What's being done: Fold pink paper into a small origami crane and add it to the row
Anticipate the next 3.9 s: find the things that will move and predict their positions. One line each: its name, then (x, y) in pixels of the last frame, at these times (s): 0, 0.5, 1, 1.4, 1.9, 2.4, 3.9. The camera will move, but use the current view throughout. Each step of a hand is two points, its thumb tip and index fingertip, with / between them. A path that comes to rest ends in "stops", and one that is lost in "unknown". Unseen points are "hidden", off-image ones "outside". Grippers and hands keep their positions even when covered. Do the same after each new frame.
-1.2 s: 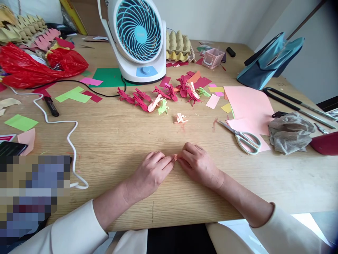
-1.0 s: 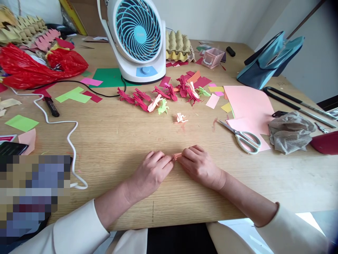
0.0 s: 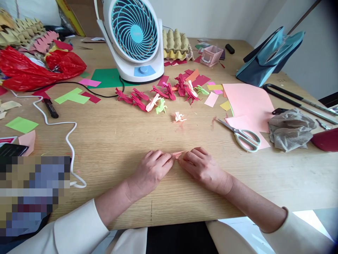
left hand: (170, 163)/(177, 158) (169, 163)/(181, 155) (168, 163)/(180, 155) (168, 165)/(180, 157) (177, 170)/(182, 160) (170, 167)/(178, 165) (174, 152)/(173, 155)
right hand: (185, 164)/(181, 165) (189, 170)/(184, 168) (190, 170)/(185, 169) (185, 169)/(180, 163) (184, 171)/(175, 164) (184, 166)/(174, 159) (188, 166)/(176, 161)

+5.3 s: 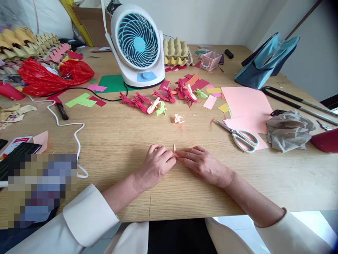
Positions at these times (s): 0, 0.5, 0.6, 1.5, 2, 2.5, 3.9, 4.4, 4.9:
pink origami paper: (175, 152) (173, 154) (173, 154) (173, 154) (172, 155) (180, 154) (171, 141) (171, 139) (165, 138)
left hand: (172, 159)/(174, 162) (168, 166)/(175, 161) (168, 166)/(176, 159) (166, 166)/(172, 160) (158, 168)/(167, 163) (172, 152)/(170, 156) (175, 138)/(171, 143) (174, 136)/(171, 144) (168, 131)/(163, 139)
right hand: (187, 164)/(174, 160) (185, 165)/(173, 158) (183, 166)/(173, 158) (182, 166)/(174, 159) (182, 166)/(172, 157) (185, 160)/(178, 153) (171, 143)/(173, 151) (169, 147)/(172, 153) (174, 149)/(172, 146)

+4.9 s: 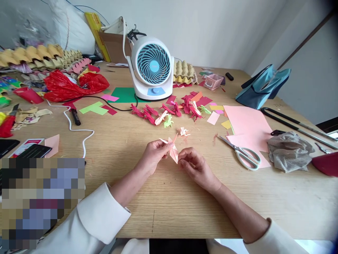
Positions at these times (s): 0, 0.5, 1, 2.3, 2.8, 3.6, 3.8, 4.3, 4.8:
pink origami paper: (173, 150) (175, 152) (176, 151) (181, 153) stops
left hand: (177, 143)/(171, 151) (180, 147)/(172, 156) (182, 148)/(177, 155) (184, 153)/(180, 158) (180, 148)/(176, 151) (180, 151)/(177, 153) (179, 150)/(177, 152) (179, 148)/(173, 151) (180, 150)/(173, 152)
right hand: (181, 161)/(179, 158) (177, 167)/(171, 166) (178, 164)/(174, 162) (176, 163)/(180, 168) (183, 154)/(185, 156) (188, 152)/(191, 152) (188, 152)/(190, 153) (185, 154)/(185, 152) (185, 153)/(186, 154)

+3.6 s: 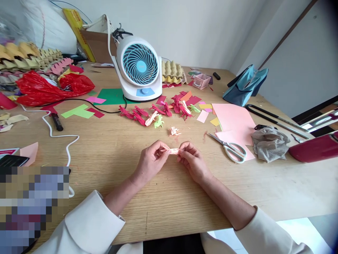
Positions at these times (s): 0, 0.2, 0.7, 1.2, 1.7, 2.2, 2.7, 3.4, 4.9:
left hand: (170, 151)/(168, 153) (170, 150)/(168, 152) (169, 148)/(164, 151) (170, 150)/(164, 152) (172, 151)/(166, 153) (170, 156)/(169, 151) (174, 155)/(171, 157) (173, 153)/(170, 157) (163, 145)/(163, 152)
right hand: (179, 151)/(182, 151) (178, 151)/(180, 152) (176, 153)/(176, 151) (175, 152)/(177, 153) (177, 152)/(180, 156) (172, 154)/(172, 156) (174, 151)/(176, 157) (171, 156)/(174, 158) (173, 155)/(179, 160)

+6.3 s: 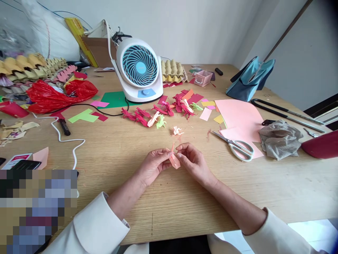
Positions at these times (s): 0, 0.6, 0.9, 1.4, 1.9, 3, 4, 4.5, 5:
pink origami paper: (174, 159) (177, 164) (176, 164) (175, 165) (174, 166) (174, 167) (175, 167) (173, 164) (172, 161)
left hand: (174, 151)/(172, 157) (178, 157)/(177, 162) (178, 156)/(177, 163) (177, 155)/(177, 165) (179, 155)/(176, 167) stops
right hand: (177, 154)/(177, 151) (177, 155)/(176, 156) (177, 154)/(177, 156) (176, 155)/(176, 157) (177, 154)/(177, 157) (177, 153)/(177, 158) stops

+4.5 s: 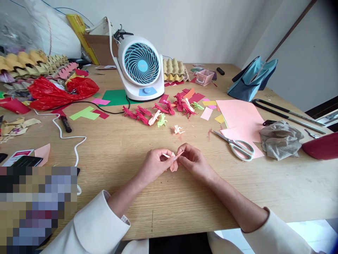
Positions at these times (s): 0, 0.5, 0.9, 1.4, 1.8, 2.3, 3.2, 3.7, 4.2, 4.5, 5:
pink origami paper: (174, 162) (172, 159) (173, 155) (173, 155) (174, 157) stops
left hand: (180, 155)/(177, 164) (180, 155)/(176, 166) (178, 155)/(179, 157) (173, 155)/(177, 156) (175, 157)/(178, 157) stops
right hand: (175, 156)/(179, 156) (177, 157)/(179, 158) (178, 154)/(181, 156) (178, 155)/(178, 158) (178, 154)/(180, 159) stops

